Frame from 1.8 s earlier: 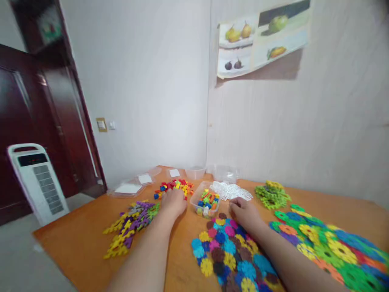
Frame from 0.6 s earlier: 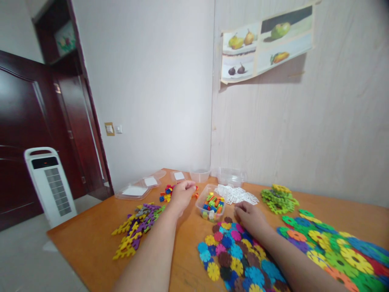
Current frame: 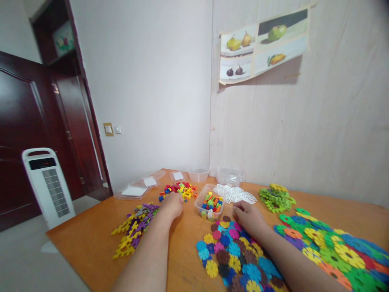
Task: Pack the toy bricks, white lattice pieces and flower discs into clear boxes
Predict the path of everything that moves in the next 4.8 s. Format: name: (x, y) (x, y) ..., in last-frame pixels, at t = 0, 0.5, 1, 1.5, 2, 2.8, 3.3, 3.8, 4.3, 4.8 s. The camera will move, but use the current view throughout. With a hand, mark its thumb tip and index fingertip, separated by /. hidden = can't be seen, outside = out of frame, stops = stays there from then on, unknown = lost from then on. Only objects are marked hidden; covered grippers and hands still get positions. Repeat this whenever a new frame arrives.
left hand: (179, 207)/(183, 206) (180, 204)/(180, 204) (181, 201)/(183, 200) (187, 195)/(190, 192) (186, 199)/(185, 201) (188, 197)/(189, 198) (189, 195)/(191, 197) (197, 195)/(199, 194) (204, 197)/(199, 203) (197, 176)/(199, 178)

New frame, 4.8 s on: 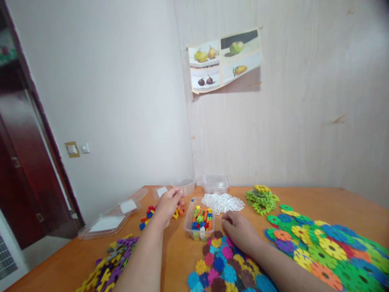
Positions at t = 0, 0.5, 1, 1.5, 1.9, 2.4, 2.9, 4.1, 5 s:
left hand: (182, 192)/(185, 194) (179, 215)/(182, 215) (180, 196)/(183, 195) (182, 212)/(184, 212) (182, 204)/(182, 208) (172, 201)/(174, 201) (173, 207)/(174, 207) (175, 218)/(175, 219) (177, 200)/(177, 202)
right hand: (226, 222)/(225, 228) (226, 221)/(225, 227) (226, 222)/(224, 227) (226, 222)/(225, 227) (226, 222)/(225, 227) (226, 221)/(224, 226) (225, 221)/(224, 226) (223, 226)/(215, 207) (223, 227)/(218, 206)

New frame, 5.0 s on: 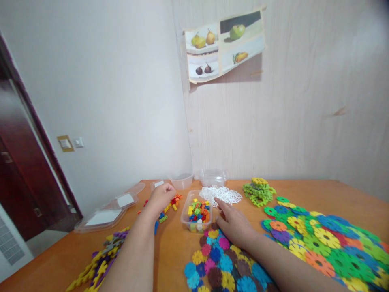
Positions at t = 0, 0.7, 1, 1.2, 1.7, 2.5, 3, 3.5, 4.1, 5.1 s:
left hand: (174, 193)/(174, 195) (174, 207)/(176, 208) (172, 207)/(174, 206) (177, 189)/(177, 188) unknown
right hand: (220, 219)/(215, 199) (220, 219)/(215, 201) (220, 219)/(215, 202) (220, 219)/(215, 203) (219, 218)/(215, 204) (218, 217)/(214, 211) (219, 218)/(214, 212) (218, 219)/(216, 220) stops

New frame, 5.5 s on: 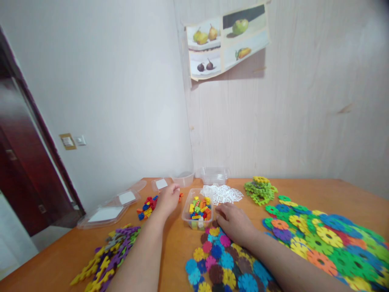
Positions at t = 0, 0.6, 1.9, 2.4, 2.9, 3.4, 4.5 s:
left hand: (178, 189)/(181, 187) (180, 197)/(183, 196) (166, 214)/(168, 217) (155, 204)/(159, 205) (161, 216)/(162, 217) (163, 215)/(165, 215) (164, 213)/(166, 208)

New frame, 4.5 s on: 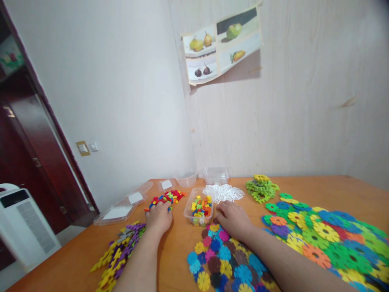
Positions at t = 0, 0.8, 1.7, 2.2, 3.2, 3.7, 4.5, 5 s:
left hand: (169, 211)/(171, 207) (174, 198)/(175, 195) (177, 184)/(173, 189) (184, 191)/(179, 191) (188, 201)/(190, 200) (183, 198)/(185, 198) (178, 213)/(177, 212) (175, 215)/(177, 216)

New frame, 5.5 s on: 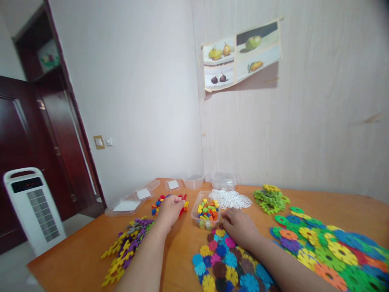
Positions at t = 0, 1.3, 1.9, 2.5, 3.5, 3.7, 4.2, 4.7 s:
left hand: (184, 200)/(184, 204) (180, 212)/(179, 217) (175, 212)/(173, 214) (181, 193)/(184, 195) (187, 199)/(189, 197) (188, 208)/(191, 207) (184, 207)/(187, 205) (177, 199)/(180, 198)

